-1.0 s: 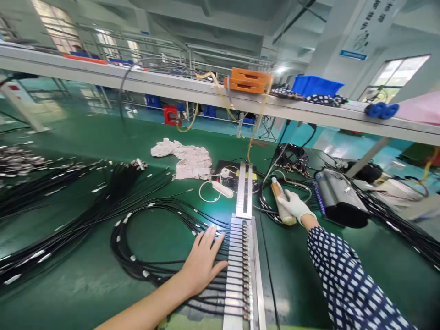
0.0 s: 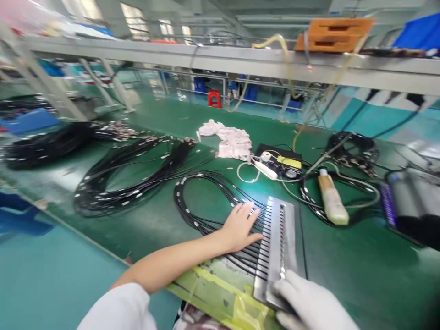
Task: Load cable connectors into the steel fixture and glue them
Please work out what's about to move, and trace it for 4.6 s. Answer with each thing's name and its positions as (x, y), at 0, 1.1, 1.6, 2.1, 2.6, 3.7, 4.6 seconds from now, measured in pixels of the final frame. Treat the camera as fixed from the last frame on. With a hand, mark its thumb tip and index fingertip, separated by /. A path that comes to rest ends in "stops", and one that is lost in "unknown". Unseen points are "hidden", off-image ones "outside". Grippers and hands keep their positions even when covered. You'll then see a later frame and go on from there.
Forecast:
slotted steel fixture: (278, 252) (305, 254) (439, 315) outside hidden outside outside
looped black cable bundle: (210, 209) (230, 222) (329, 271) outside outside outside outside
silver UV curing lamp: (416, 206) (416, 206) (416, 206) (416, 206) (416, 206) outside outside
left hand: (264, 237)/(260, 210) (227, 278)/(245, 266) unknown
right hand: (289, 308)/(289, 293) (335, 290)/(324, 278) unknown

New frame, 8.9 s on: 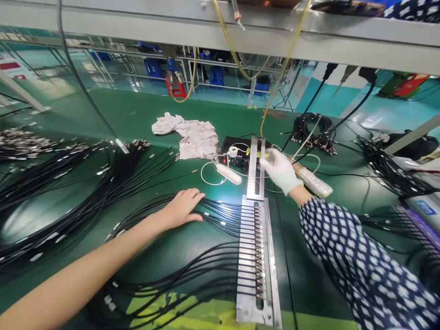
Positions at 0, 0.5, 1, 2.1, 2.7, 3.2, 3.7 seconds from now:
looped black cable bundle: (165, 261) (151, 277) (147, 272) (156, 251) (160, 237) (153, 227) (145, 234)
left hand: (203, 217)/(204, 201) (210, 219)/(197, 217) (191, 216)/(183, 220) (206, 258)/(190, 270) (198, 239)/(186, 252) (201, 226)/(206, 212) (190, 220)/(195, 223)
right hand: (261, 160)/(265, 154) (265, 209)/(267, 202) (264, 209)/(266, 201) (264, 209)/(266, 202) (263, 209)/(266, 202) (263, 208)/(266, 202) (280, 211)/(278, 200)

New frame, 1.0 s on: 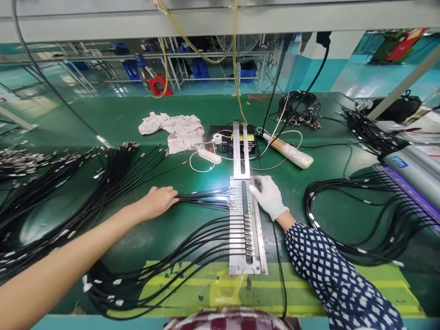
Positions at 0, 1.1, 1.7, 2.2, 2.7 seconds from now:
looped black cable bundle: (151, 249) (153, 229) (156, 217) (151, 214) (144, 218)
left hand: (184, 200)/(179, 206) (199, 231)/(188, 243) (190, 216)/(182, 229) (196, 209)/(199, 196) (183, 203)/(188, 206)
right hand: (251, 186)/(254, 180) (251, 186)/(254, 180) (251, 186)/(254, 180) (251, 186)/(254, 180) (261, 183)/(262, 176)

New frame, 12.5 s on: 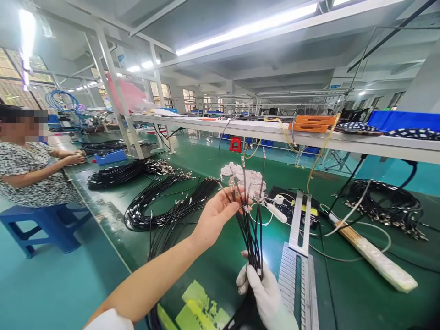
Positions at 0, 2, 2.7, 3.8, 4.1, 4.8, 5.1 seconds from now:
looped black cable bundle: (244, 275) (199, 327) (170, 294) (252, 300) (224, 254) (222, 280) (216, 287)
left hand: (238, 202)/(242, 190) (160, 214)/(161, 222) (155, 211)/(173, 209) (244, 239)/(242, 246) (232, 217)/(226, 221) (267, 261)/(261, 260) (258, 275)/(250, 277)

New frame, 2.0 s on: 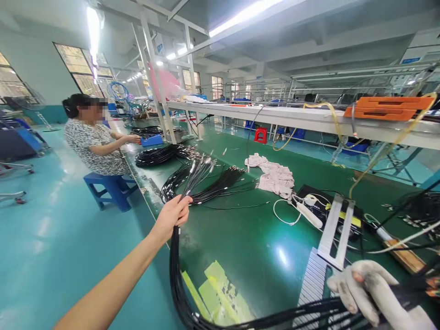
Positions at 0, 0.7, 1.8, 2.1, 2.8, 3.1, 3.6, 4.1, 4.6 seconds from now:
looped black cable bundle: (220, 307) (198, 274) (282, 309) (250, 249) (241, 269) (236, 274) (240, 279) (248, 279) (249, 278)
left hand: (190, 197)/(190, 204) (187, 194)/(203, 195) (273, 239)/(268, 245) (260, 213)/(253, 216) (290, 263)/(283, 260) (279, 275)/(270, 275) (290, 265)/(292, 270) (305, 270)/(307, 277) (308, 273)/(310, 279)

